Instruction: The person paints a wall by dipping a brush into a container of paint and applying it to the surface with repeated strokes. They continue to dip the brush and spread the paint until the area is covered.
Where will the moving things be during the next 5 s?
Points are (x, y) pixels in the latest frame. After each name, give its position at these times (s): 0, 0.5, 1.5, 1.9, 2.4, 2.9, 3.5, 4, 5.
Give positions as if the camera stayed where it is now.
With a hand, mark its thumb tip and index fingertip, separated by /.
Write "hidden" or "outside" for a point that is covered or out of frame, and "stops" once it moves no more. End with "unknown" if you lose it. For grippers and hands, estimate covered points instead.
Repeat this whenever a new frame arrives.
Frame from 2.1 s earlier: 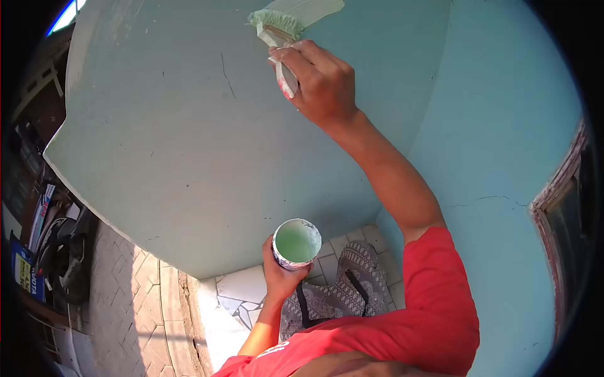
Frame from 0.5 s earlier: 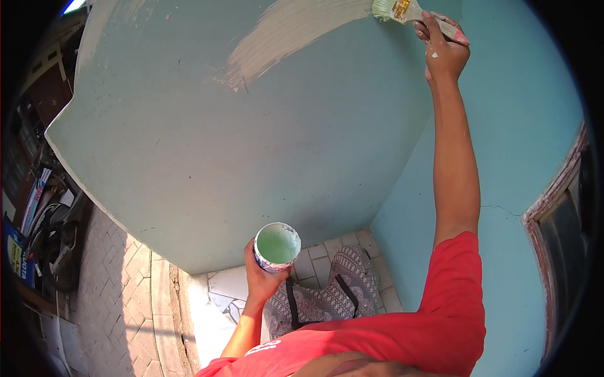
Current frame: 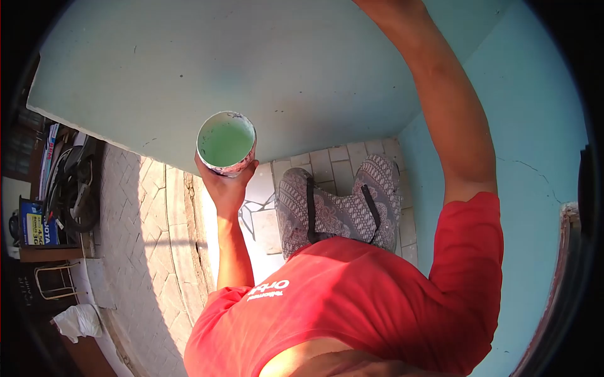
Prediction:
small patterned paint container: (226, 145) (243, 143) (278, 138) (268, 151) (278, 142) (287, 141) (272, 148) (279, 145) (280, 147)

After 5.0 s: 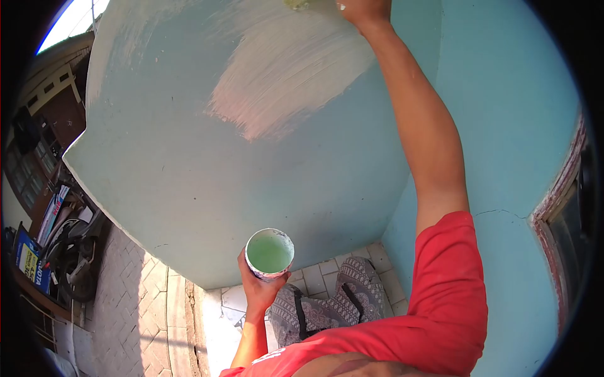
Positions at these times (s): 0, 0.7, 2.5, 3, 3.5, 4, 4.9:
white-handled paintbrush: (307, 3) (193, 15) (152, 75) (132, 86) (139, 129) (148, 167) (174, 146)
small patterned paint container: (269, 254) (265, 256) (252, 268) (252, 269) (242, 276) (254, 265) (253, 262)
left hand: (287, 275)/(252, 245) (284, 277)/(248, 248) (274, 285)/(233, 260) (272, 285)/(232, 263) (264, 290)/(224, 271) (273, 282)/(234, 259) (273, 279)/(235, 254)
right hand: outside (191, 7)/(203, 5) (144, 70)/(159, 66) (134, 98)/(147, 92) outside (153, 176)/(159, 174) (182, 149)/(187, 148)

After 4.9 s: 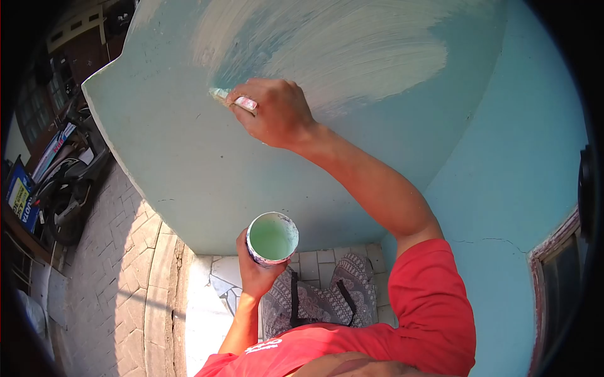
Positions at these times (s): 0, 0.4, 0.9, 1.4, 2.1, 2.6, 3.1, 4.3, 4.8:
white-handled paintbrush: (231, 99) (400, 3) (300, 73) (275, 122) (313, 68) (326, 96) (268, 166) (455, 86) (279, 148)
small patterned paint container: (272, 239) (263, 244) (258, 250) (261, 247) (255, 251) (257, 254) (256, 248) (265, 243) (281, 238)
left hand: (288, 260)/(255, 227) (281, 266)/(244, 234) (279, 271)/(242, 241) (279, 266)/(244, 237) (274, 270)/(237, 242) (275, 273)/(241, 245) (275, 268)/(241, 238) (285, 266)/(251, 233) (299, 261)/(267, 226)
right hand: (240, 104)/(246, 105) outside (301, 72)/(305, 65) (276, 138)/(275, 139) (314, 83)/(305, 74) (330, 98)/(330, 95) (273, 176)/(268, 172) (456, 89)/(457, 86) (286, 159)/(285, 154)

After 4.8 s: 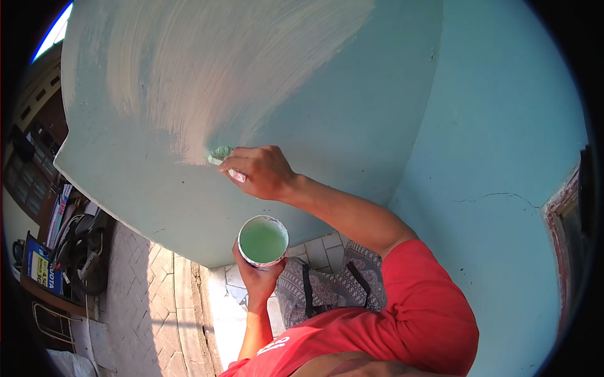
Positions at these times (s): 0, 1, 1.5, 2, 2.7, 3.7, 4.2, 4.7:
white-handled paintbrush: (225, 162) (305, 7) (227, 75) (233, 33) outside (125, 114) (107, 165) hidden
small patterned paint container: (262, 242) (266, 247) (264, 247) (253, 250) (250, 255) (231, 268) (237, 270) hidden
left hand: (285, 261)/(246, 235) (288, 265)/(248, 239) (284, 264)/(245, 240) (276, 266)/(237, 243) (271, 269)/(232, 248) (255, 281)/(213, 264) (261, 284)/(218, 266) unknown
right hand: (235, 170)/(232, 165) (306, 9)/(307, 0) (234, 88)/(225, 89) unknown

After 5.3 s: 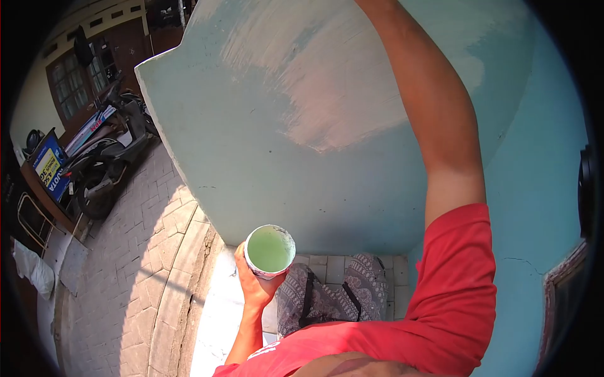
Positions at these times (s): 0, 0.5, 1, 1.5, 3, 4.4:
white-handled paintbrush: hidden (213, 107) (250, 82) (296, 56) hidden (443, 182)
small patterned paint container: hidden (282, 249) (278, 248) (285, 250) (297, 241) (345, 240)

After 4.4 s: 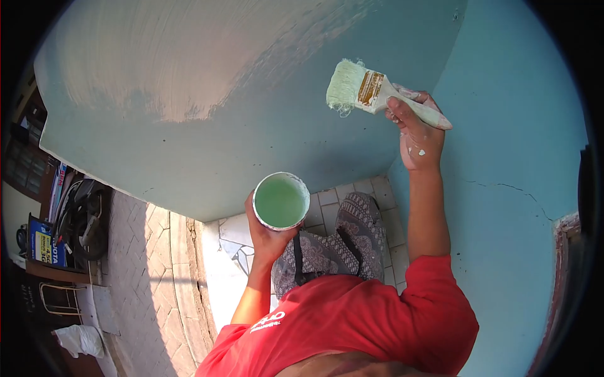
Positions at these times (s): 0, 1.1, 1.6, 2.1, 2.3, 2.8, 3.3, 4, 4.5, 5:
white-handled paintbrush: (385, 95) (322, 197) (327, 203) (325, 208) (326, 208) (316, 216) (324, 199) (340, 179) (338, 183) (344, 163)
small patterned paint container: (280, 202) (303, 186) (303, 191) (300, 204) (297, 203) (293, 213) (294, 203) (302, 190) (305, 187) (303, 184)
left hand: (300, 224)/(262, 189) (315, 200)/(277, 166) (312, 205)/(275, 172) (308, 223)/(279, 188) (307, 222)/(276, 187) (300, 231)/(275, 198) (302, 222)/(271, 185) (310, 214)/(280, 173) (315, 209)/(283, 169) (315, 208)/(281, 167)
right hand: (395, 98)/(401, 94) (317, 207)/(327, 194) (321, 209)/(340, 203) (324, 221)/(331, 208) (322, 219)/(335, 208) (315, 227)/(319, 218) (332, 202)/(338, 200) (360, 189)/(361, 186) (367, 182)/(360, 179) (368, 165)/(364, 170)

